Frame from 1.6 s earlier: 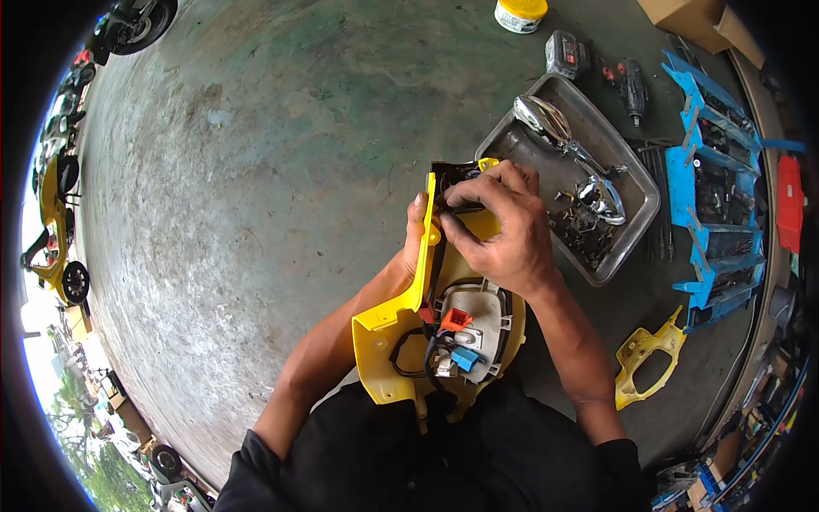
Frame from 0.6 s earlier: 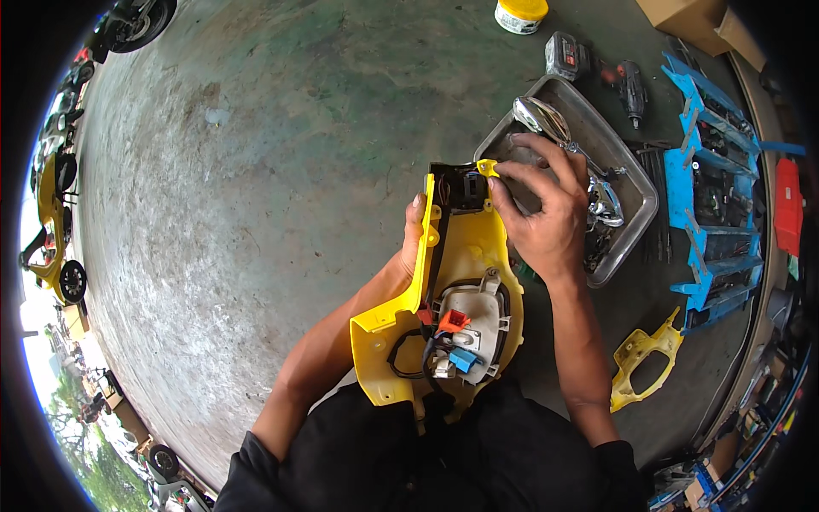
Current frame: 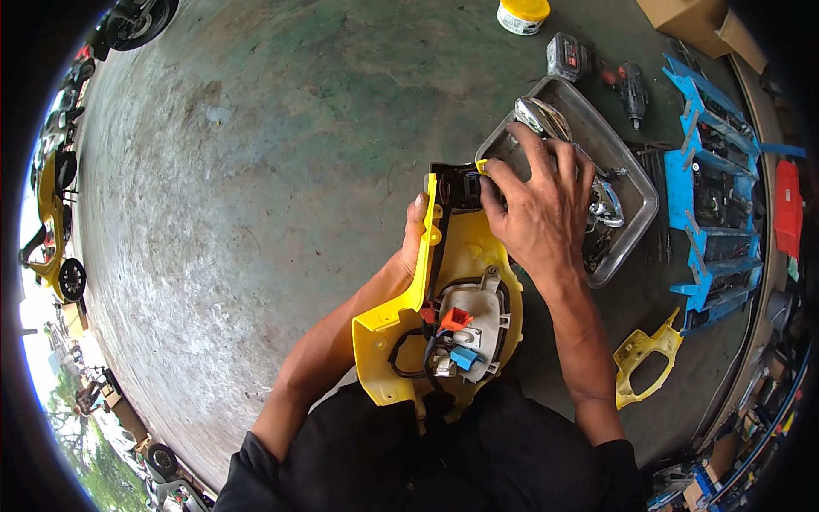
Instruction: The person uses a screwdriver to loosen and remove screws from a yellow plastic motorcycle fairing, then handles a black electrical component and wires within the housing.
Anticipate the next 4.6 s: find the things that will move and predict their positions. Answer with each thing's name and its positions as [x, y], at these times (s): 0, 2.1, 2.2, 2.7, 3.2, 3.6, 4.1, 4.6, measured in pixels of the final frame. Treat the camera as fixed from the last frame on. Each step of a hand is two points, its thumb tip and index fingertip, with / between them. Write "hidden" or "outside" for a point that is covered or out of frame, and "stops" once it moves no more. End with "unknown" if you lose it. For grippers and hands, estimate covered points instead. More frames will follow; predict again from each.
green and black screwdriver: hidden [519, 265] [574, 234] [679, 141] [653, 141] [659, 153] [600, 118] [645, 125]
left hand: [418, 189]/[473, 181] [383, 194]/[469, 185] [387, 191]/[474, 185] [399, 191]/[493, 194] [398, 193]/[495, 194] [401, 190]/[497, 194] [415, 191]/[501, 196] [413, 194]/[499, 194]
right hand: [493, 185]/[499, 169] [532, 290]/[526, 290] [571, 262]/[560, 262] [650, 139]/[634, 125] [625, 140]/[613, 131] [622, 149]/[611, 141] [557, 134]/[549, 126] [596, 128]/[586, 116]

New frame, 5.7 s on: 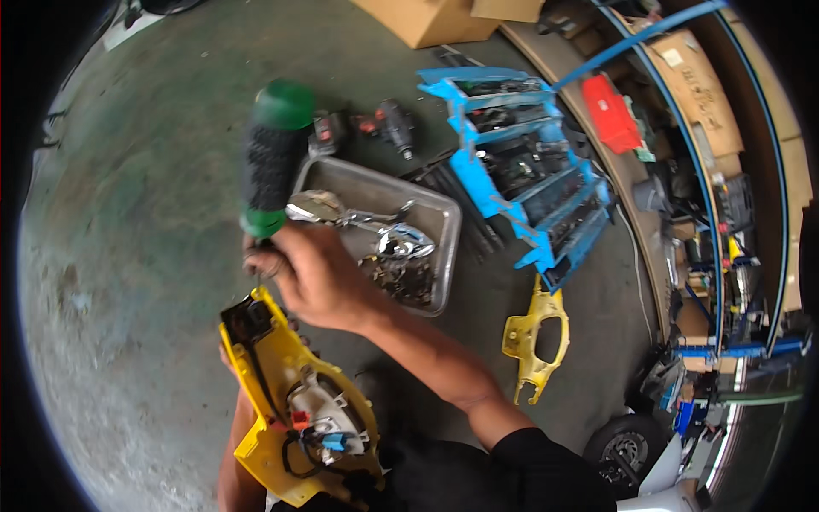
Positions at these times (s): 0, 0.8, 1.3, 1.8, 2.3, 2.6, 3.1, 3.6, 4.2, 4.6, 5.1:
green and black screwdriver: [262, 230] [290, 195] [324, 188] [365, 201] [401, 235] [391, 229] [383, 225] [394, 231] [391, 210] [386, 210] [383, 210]
left hand: [220, 334]/[281, 306] [225, 328]/[290, 303] [232, 337]/[296, 306] [232, 334]/[299, 302] [238, 334]/[302, 301] stops
right hand: [255, 252]/[254, 243] [279, 233]/[265, 233] [288, 232]/[283, 217] [312, 239]/[309, 232] [341, 257]/[350, 246] [327, 258]/[336, 243] [323, 256]/[316, 246] [328, 250]/[326, 240] [331, 236]/[328, 216] [323, 241]/[324, 220] [320, 242]/[317, 235]

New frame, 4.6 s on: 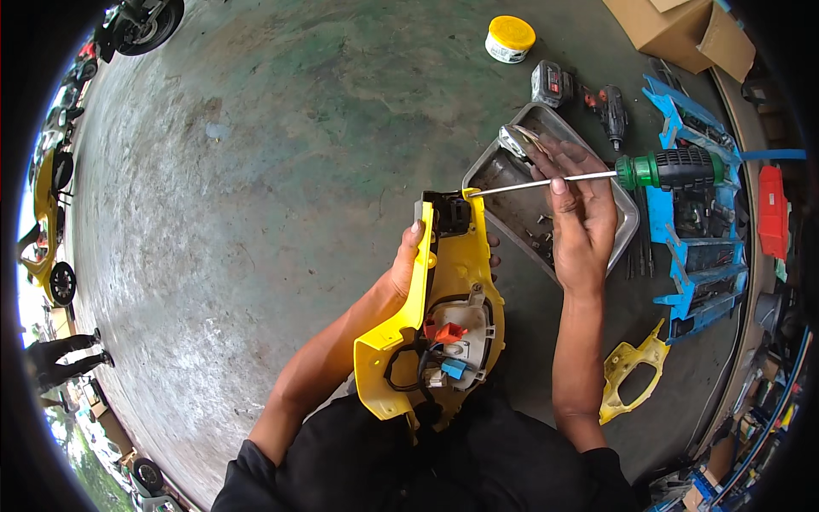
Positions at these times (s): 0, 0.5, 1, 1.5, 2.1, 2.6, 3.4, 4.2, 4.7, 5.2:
yellow plastic fairing with gauge and wiring: [438, 314] [439, 313] [438, 315] [368, 282] [348, 291] [412, 295] [425, 311] [437, 313] stops
green and black screwdriver: [612, 174] [611, 172] [471, 81] [471, 81] [400, 86] [620, 126] [634, 183] [589, 170] [609, 175] [620, 178]
left hand: [412, 217]/[482, 220] [414, 217]/[484, 218] [403, 220]/[481, 214] [307, 200]/[375, 177] [287, 212]/[340, 175] [369, 180]/[451, 182] [380, 191]/[465, 194] [399, 193]/[473, 198] [396, 195]/[474, 203] [405, 195]/[479, 196]
right hand: [556, 171]/[560, 153] [554, 169]/[551, 162] [508, 180]/[512, 200] [474, 135]/[487, 145] [420, 111]/[421, 114] [585, 155]/[573, 147] [569, 187]/[560, 179] [524, 190]/[521, 182] [539, 191]/[537, 163] [556, 185]/[557, 161]

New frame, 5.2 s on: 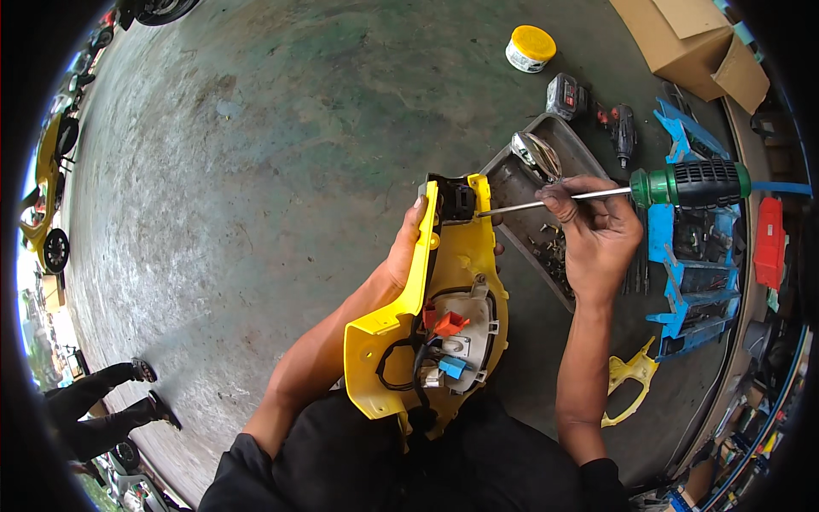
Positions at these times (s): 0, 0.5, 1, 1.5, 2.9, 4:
yellow plastic fairing with gauge and wiring: [438, 311] [433, 311] [435, 314] [428, 309] [406, 292] [428, 319]
green and black screwdriver: [627, 191] [621, 182] [520, 182] [490, 83] [570, 82] [583, 137]
left hand: [414, 189]/[485, 198] [407, 192]/[479, 206] [410, 193]/[488, 207] [401, 204]/[470, 198] [381, 172]/[435, 167] [416, 190]/[480, 200]
right hand: [564, 193]/[567, 170] [556, 180]/[565, 169] [542, 199]/[537, 180] [520, 179]/[515, 175] [554, 101]/[546, 104] [546, 153]/[538, 150]

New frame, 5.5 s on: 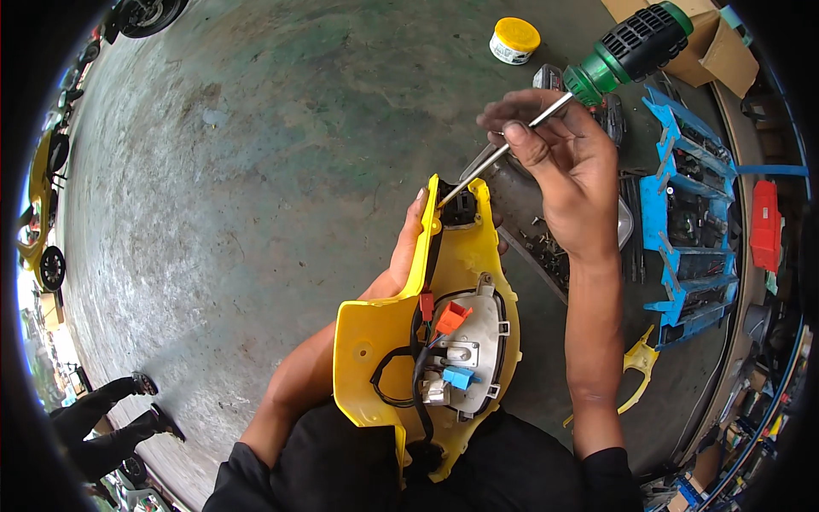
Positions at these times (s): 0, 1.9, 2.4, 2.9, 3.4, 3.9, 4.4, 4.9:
yellow plastic fairing with gauge and wiring: [431, 321] [421, 321] [357, 239] [409, 265] [405, 265] [340, 248] [346, 280] [387, 293]
green and black screwdriver: [568, 97] [467, 52] [467, 52] [467, 52] [467, 52] [467, 52] [452, 71] [451, 234]
left hand: [419, 185]/[485, 195] [392, 196]/[468, 201] [362, 282]/[372, 266] [305, 393]/[303, 379] [316, 317]/[318, 305] [299, 313]/[300, 300] [297, 347]/[299, 331] [340, 331]/[341, 304]
right hand: [510, 120]/[509, 103] [513, 142]/[536, 161] [457, 292]/[433, 266] [463, 166]/[457, 157] [406, 167]/[402, 157] [438, 62]/[448, 60] [421, 96]/[434, 92] [460, 282]/[462, 278]

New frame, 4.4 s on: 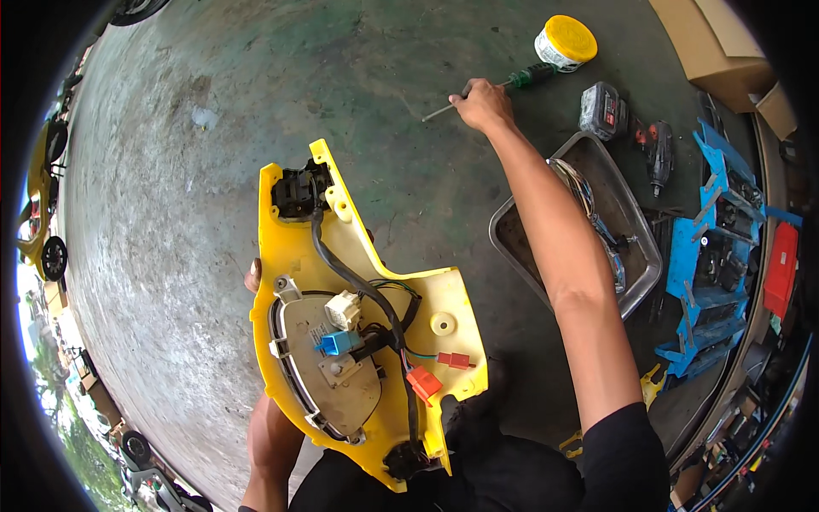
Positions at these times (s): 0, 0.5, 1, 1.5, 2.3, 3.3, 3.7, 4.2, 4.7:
yellow plastic fairing with gauge and wiring: [358, 326] [403, 354] [445, 373] [466, 372] [467, 379] [462, 373] [458, 371] [453, 368] [433, 358]
green and black screwdriver: [496, 88] [475, 278] hidden hidden hidden hidden hidden hidden [490, 268]
small metal screw: hidden hidden hidden [525, 285] [510, 289] [495, 288] [483, 284] [482, 282] hidden
left hand: [310, 399]/[310, 382] [354, 395]/[353, 363] [413, 312]/[445, 290] [443, 322]/[472, 268] [456, 341]/[474, 265] [435, 333]/[460, 269] unknown
right hand: [449, 98]/[464, 94] [478, 318]/[481, 312] [506, 217]/[509, 204] [533, 288]/[550, 277] [520, 288]/[533, 272] [507, 289]/[519, 278] [495, 288]/[504, 274] [497, 285]/[501, 268] [519, 224]/[521, 213]

